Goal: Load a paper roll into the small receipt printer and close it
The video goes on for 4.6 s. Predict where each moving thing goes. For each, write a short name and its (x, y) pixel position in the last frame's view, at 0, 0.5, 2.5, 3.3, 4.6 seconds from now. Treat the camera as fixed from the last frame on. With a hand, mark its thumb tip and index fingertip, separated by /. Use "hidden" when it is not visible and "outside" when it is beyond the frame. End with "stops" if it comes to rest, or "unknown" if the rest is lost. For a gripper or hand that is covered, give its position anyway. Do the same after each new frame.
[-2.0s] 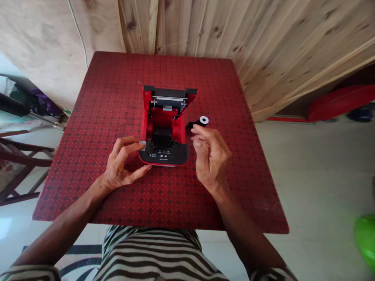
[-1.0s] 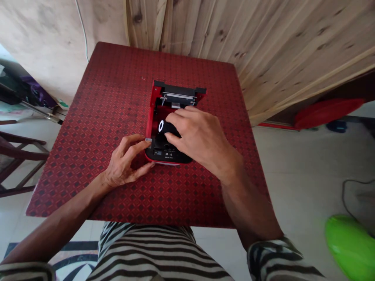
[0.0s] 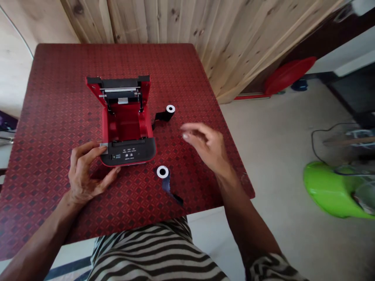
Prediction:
red and black receipt printer: (126, 126) (126, 126) (126, 126) (128, 132) (132, 133)
dark paper roll with white end: (168, 112) (178, 109) (123, 138) hidden hidden
left hand: (120, 166)/(105, 146) (121, 166)/(106, 147) (91, 146)/(65, 103) (124, 166)/(124, 131) (119, 166)/(107, 149)
right hand: (182, 135)/(179, 129) (175, 115)/(173, 106) (127, 144)/(126, 148) (140, 146)/(134, 144) (153, 137)/(151, 139)

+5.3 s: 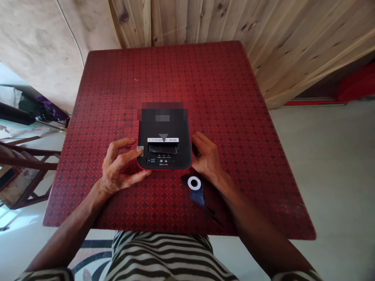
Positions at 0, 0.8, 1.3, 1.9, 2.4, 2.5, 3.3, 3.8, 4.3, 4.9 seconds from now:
dark paper roll with white end: (193, 183) (193, 183) (193, 183) (193, 183) (193, 183) (193, 183) (193, 183) (219, 183) (161, 133) (163, 138)
dark paper roll with white end: hidden (163, 136) (163, 136) (163, 134) (186, 130) (219, 117) (206, 127) stops
left hand: (150, 168)/(142, 152) (151, 169)/(142, 152) (154, 170)/(143, 149) (153, 170)/(143, 147) (154, 170)/(141, 145) stops
right hand: (184, 144)/(181, 146) (182, 148)/(178, 142) (202, 140)/(188, 135) (162, 133)/(160, 133) (185, 138)/(181, 125) (209, 128)/(211, 113) (208, 182)/(200, 169) (215, 191)/(199, 176) (167, 132)/(162, 138) (167, 132)/(156, 135)

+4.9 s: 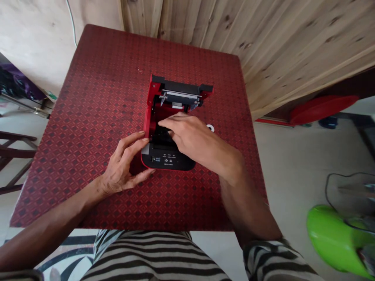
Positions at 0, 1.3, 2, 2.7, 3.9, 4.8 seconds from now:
red and black receipt printer: (173, 128) (172, 135) (169, 135) stops
left hand: (152, 168)/(148, 139) (159, 155)/(172, 130) (162, 177)/(174, 139) (150, 167)/(150, 149) stops
right hand: (171, 130)/(158, 132) (182, 155)/(173, 151) (182, 161)/(177, 152) (189, 153)/(184, 143) (189, 156)/(185, 141) (189, 158)/(185, 143)

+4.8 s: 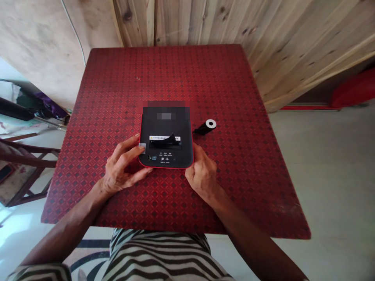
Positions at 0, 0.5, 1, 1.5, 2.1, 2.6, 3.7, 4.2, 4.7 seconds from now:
red and black receipt printer: (166, 137) (166, 138) (166, 137) (166, 135) (164, 128) (165, 131) stops
dark paper roll with white end: hidden hidden hidden hidden (163, 133) (163, 135) (183, 194) (179, 187) (179, 187)
right hand: (191, 157)/(184, 141) (191, 156)/(183, 141) (191, 157)/(183, 141) (190, 155)/(183, 140) (191, 155)/(183, 140) (164, 127)/(161, 131) (188, 199)/(179, 187) (201, 210)/(197, 201) (256, 125)/(257, 122)

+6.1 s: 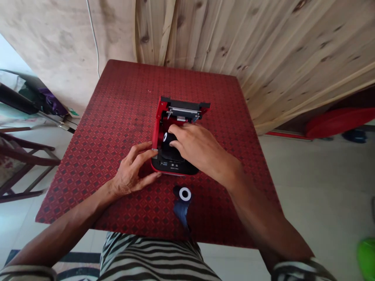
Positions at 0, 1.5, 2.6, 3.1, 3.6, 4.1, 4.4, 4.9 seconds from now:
red and black receipt printer: (178, 139) (175, 138) (178, 143) (175, 145) stops
left hand: (159, 173)/(158, 151) (177, 105)/(179, 81) (168, 182)/(179, 146) (159, 173)/(159, 151) stops
right hand: (173, 140)/(169, 138) (181, 152)/(172, 151) (182, 160)/(173, 158) (200, 153)/(194, 150) (191, 160)/(187, 155) stops

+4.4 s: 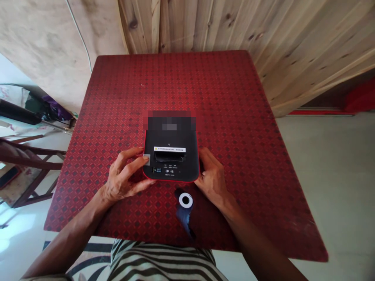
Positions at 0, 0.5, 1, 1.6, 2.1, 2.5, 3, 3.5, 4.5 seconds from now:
red and black receipt printer: (171, 148) (172, 148) (172, 148) (170, 146) (170, 141) stops
dark paper roll with white end: (185, 199) (185, 199) (185, 199) (185, 199) (185, 199) (185, 199) (185, 199) (185, 199) (200, 194)
dark paper roll with white end: hidden hidden hidden hidden (165, 146) (167, 142) (181, 143) (217, 142) (215, 159)
right hand: (190, 159)/(186, 154) (192, 158)/(185, 154) (190, 159)/(186, 155) (190, 160)/(185, 156) (203, 154)/(192, 147) (165, 137)/(161, 139) (181, 149)/(177, 142) (210, 147)/(213, 139) (199, 195)/(181, 173)

